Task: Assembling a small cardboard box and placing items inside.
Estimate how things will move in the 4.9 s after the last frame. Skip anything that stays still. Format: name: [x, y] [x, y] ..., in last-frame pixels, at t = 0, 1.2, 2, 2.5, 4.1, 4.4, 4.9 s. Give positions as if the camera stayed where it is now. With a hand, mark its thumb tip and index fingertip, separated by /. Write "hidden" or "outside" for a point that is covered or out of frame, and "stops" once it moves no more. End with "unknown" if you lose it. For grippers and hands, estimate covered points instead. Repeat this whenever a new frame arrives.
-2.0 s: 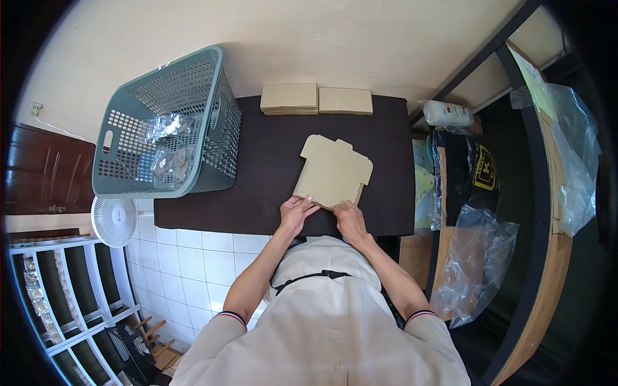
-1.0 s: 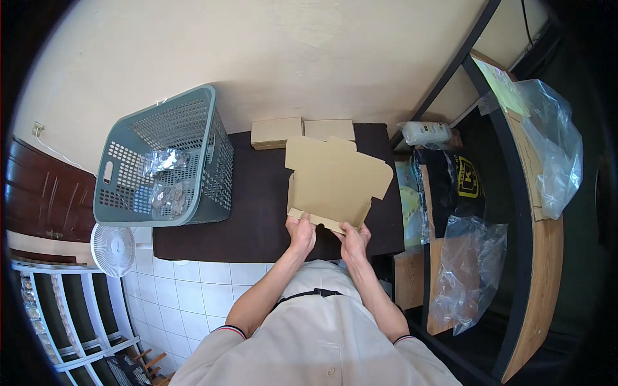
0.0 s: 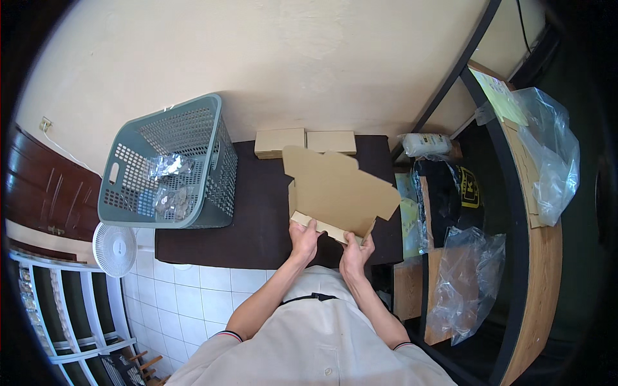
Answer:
small folding cardboard box: [338, 193] [362, 195] [365, 192] [347, 185] [338, 187] [344, 184] [356, 176]
left hand: [315, 219]/[308, 207] [322, 229]/[316, 211] [333, 243]/[326, 221] [331, 245]/[319, 223] [331, 232]/[318, 217] [318, 225]/[275, 194] [322, 224]/[277, 184]
right hand: [347, 232]/[354, 224] [342, 234]/[352, 218] [339, 233]/[346, 219] [339, 238]/[346, 227] [341, 237]/[340, 234] [349, 237]/[348, 233] [356, 238]/[356, 235]

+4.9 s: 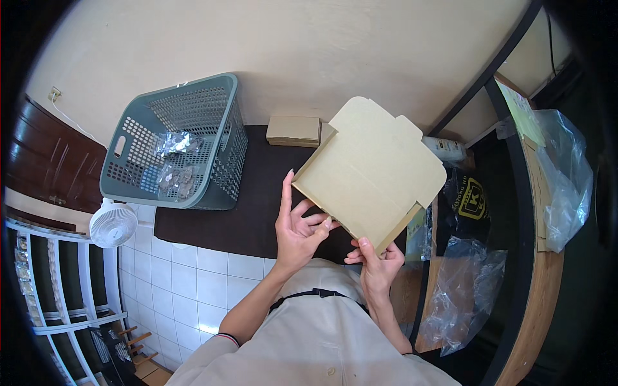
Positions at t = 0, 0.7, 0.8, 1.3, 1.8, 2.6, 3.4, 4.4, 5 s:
small folding cardboard box: [371, 174] [374, 173] [374, 173] [375, 173] [374, 172] [363, 192] [364, 208] [336, 236] [335, 247]
left hand: [330, 219]/[288, 172] [333, 218]/[290, 171] [333, 218]/[290, 171] [334, 216]/[291, 171] [335, 219]/[288, 172] [322, 227]/[281, 184] [333, 241]/[322, 203] [326, 243]/[349, 215] [314, 239]/[328, 209]

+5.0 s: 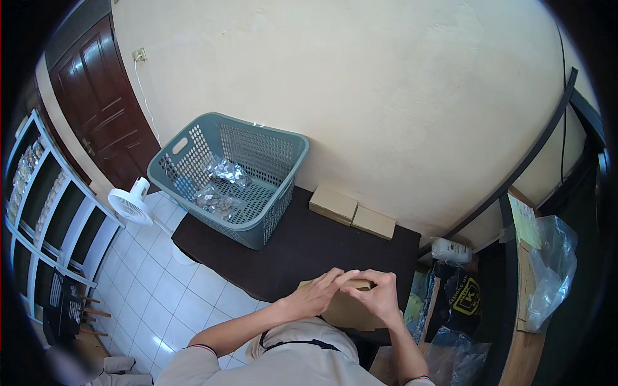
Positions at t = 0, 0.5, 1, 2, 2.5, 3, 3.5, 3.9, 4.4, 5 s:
small folding cardboard box: [350, 304] [339, 302] [328, 298] [356, 246] [361, 247] [382, 218] [405, 221] [385, 213] [352, 252] [345, 283]
left hand: [333, 294]/[355, 272] [318, 289]/[328, 277] [310, 286]/[316, 277] [319, 260]/[316, 239] [329, 268]/[318, 231] [337, 250]/[339, 235] [333, 259]/[335, 234] [325, 243]/[322, 228] [320, 271]/[322, 267] [320, 280]/[317, 271]
right hand: [346, 290]/[351, 274] [329, 287]/[336, 273] [319, 283]/[323, 271] [331, 245]/[336, 237] [328, 250]/[329, 244] [339, 254]/[344, 244] [344, 268]/[347, 253] [357, 271]/[372, 266] [356, 289]/[358, 282] [361, 305]/[371, 302]

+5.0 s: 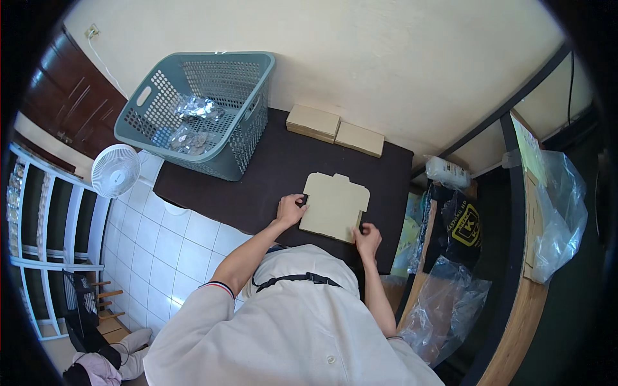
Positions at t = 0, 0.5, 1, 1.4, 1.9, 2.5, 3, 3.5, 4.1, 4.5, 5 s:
small folding cardboard box: [334, 207] [334, 206] [334, 207] [335, 209] [333, 211] [332, 213] [334, 213] [331, 217] [331, 224] [334, 217] [331, 226]
left hand: [307, 205]/[303, 196] [306, 201]/[306, 201] [312, 208]/[308, 207] [313, 183]/[301, 178] [314, 189]/[305, 185] [306, 192]/[305, 184] [313, 207]/[309, 188] [311, 210]/[305, 197] [311, 211]/[308, 206] [318, 204]/[324, 184] [311, 209]/[315, 202]
right hand: [354, 230]/[365, 225] [359, 219]/[360, 214] [355, 220]/[355, 216] [365, 202]/[376, 207] [360, 204]/[366, 205] [359, 208]/[362, 206] [356, 215]/[364, 205] [352, 218]/[360, 211] [356, 223]/[361, 220] [353, 219]/[358, 211] [353, 221]/[359, 218]

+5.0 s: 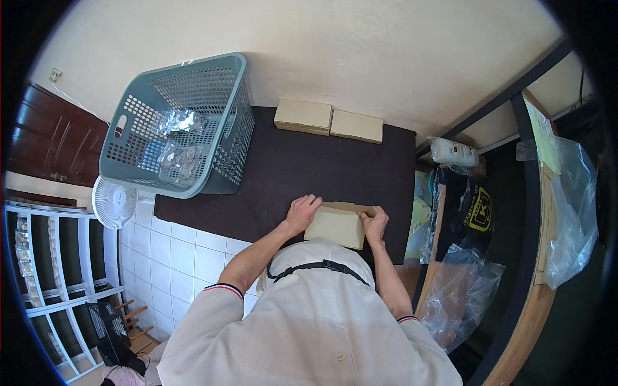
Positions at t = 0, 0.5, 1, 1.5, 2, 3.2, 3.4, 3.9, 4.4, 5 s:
small folding cardboard box: [338, 224] [337, 222] [343, 225] [337, 190] [337, 189] [331, 193] stops
clear plastic bag of small parts: hidden hidden hidden hidden hidden [230, 127] [329, 214] [365, 219] [336, 215] [331, 226]
shiny plastic bag of small parts: hidden hidden hidden hidden hidden [192, 98] [311, 192] [279, 200] [264, 208] [264, 208]
left hand: [316, 209]/[319, 201] [313, 210]/[321, 198] [316, 223]/[316, 194] [293, 187]/[290, 178] [186, 125]/[176, 126] [199, 125]/[188, 137] [319, 213]/[313, 225] [274, 209]/[272, 218] [314, 213]/[308, 203] [330, 219]/[328, 219]
right hand: [361, 215]/[367, 211] [361, 213]/[368, 206] [360, 231]/[372, 221] [362, 206]/[371, 195] [352, 220]/[368, 211] [363, 197]/[370, 189] [320, 234]/[341, 183] [368, 219]/[365, 207] [349, 212]/[349, 209] [335, 228]/[340, 227]

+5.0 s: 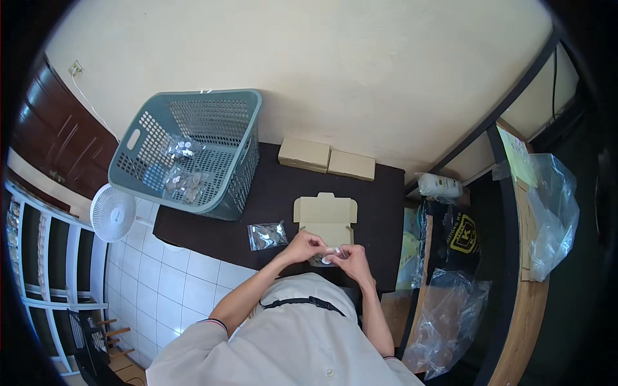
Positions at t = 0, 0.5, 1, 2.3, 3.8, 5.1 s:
small folding cardboard box: [324, 222] [322, 227] [327, 226] [329, 224] [329, 224] [326, 235]
clear plastic bag of small parts: [327, 255] [316, 245] [317, 241] [311, 241] hidden hidden
shiny plastic bag of small parts: [267, 235] [267, 235] [267, 235] [325, 247] [327, 243] [322, 254]
left hand: [327, 248]/[325, 249] [298, 249]/[298, 244] [295, 241]/[295, 237] [301, 219]/[298, 220] [327, 237]/[327, 237] [306, 237]/[299, 218]
right hand: [331, 257]/[335, 256] [324, 242]/[328, 239] [327, 238]/[338, 234] [337, 237]/[334, 233] [338, 236]/[339, 229] [345, 242]/[355, 228]

